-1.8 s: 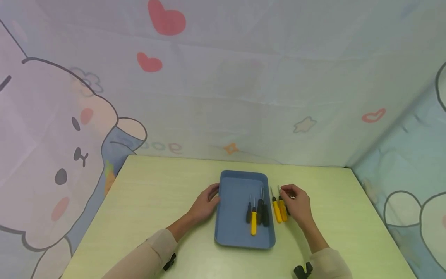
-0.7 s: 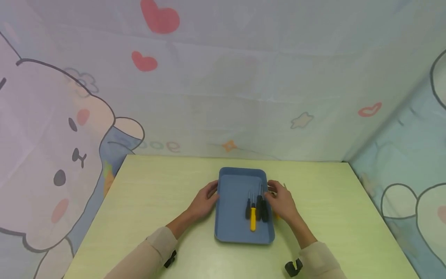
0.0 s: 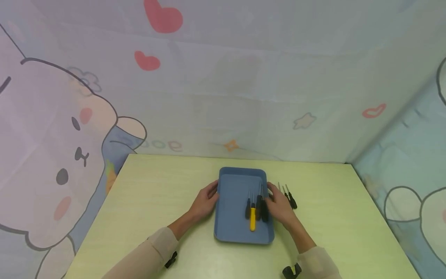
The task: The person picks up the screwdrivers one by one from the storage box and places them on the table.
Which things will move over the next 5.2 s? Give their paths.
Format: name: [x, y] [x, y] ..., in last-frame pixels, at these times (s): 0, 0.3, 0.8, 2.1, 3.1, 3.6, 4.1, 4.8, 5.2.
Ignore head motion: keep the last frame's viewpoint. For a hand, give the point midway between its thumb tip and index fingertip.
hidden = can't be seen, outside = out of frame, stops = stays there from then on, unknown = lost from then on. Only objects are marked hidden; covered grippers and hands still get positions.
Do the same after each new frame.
left hand: [218, 184] [215, 183] [213, 184] [215, 184] [228, 190] [234, 195] [238, 199] stops

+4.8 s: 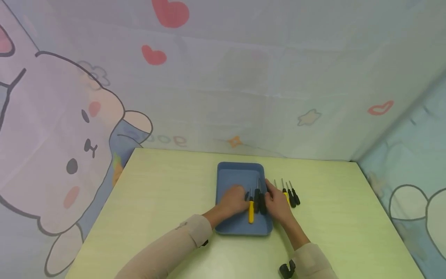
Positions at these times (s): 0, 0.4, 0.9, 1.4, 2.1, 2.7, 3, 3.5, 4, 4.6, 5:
small black screwdriver: [247, 197] [247, 196] [246, 195] [247, 195] [247, 194] [247, 195] [246, 194] [247, 194] [245, 193] [235, 178] [225, 174]
left hand: [242, 198] [242, 197] [241, 197] [241, 198] [241, 198] [242, 198] [242, 197] [242, 197] [240, 195] [231, 180] [221, 177]

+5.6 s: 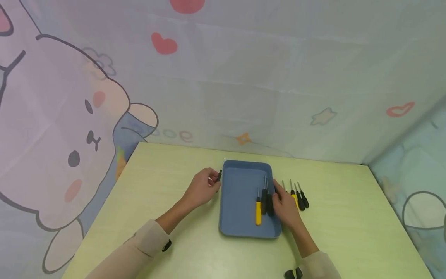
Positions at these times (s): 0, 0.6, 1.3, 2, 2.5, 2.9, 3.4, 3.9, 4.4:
small black screwdriver: [220, 175] [217, 179] [215, 184] [215, 188] stops
left hand: [218, 177] [216, 180] [212, 185] [211, 191] stops

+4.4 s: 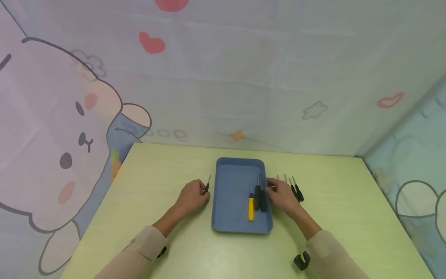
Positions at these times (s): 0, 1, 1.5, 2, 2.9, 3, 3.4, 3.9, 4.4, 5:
left hand: [206, 189] [206, 189] [206, 188] [205, 184] [222, 178] [225, 179] [233, 183] [240, 188] [246, 192] [248, 198]

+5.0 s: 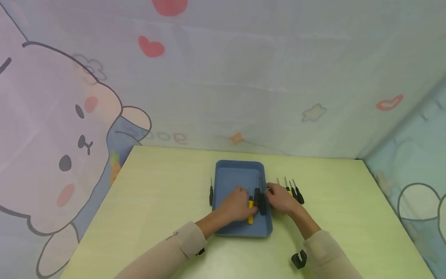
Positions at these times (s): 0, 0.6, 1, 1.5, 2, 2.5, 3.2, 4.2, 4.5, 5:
yellow-handled screwdriver: [251, 207] [251, 206] [251, 206] [252, 206] [251, 205] [251, 204] [250, 203] [248, 202] [247, 200] [244, 198]

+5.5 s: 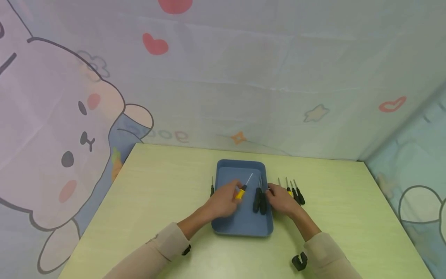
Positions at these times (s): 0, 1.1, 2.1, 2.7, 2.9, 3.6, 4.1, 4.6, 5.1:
yellow-handled screwdriver: [240, 194] [231, 184] [219, 175] [210, 176] [208, 178] [206, 182] [205, 185] stops
left hand: [240, 191] [230, 180] [219, 172] [211, 172] [209, 175] [206, 179] [204, 182] stops

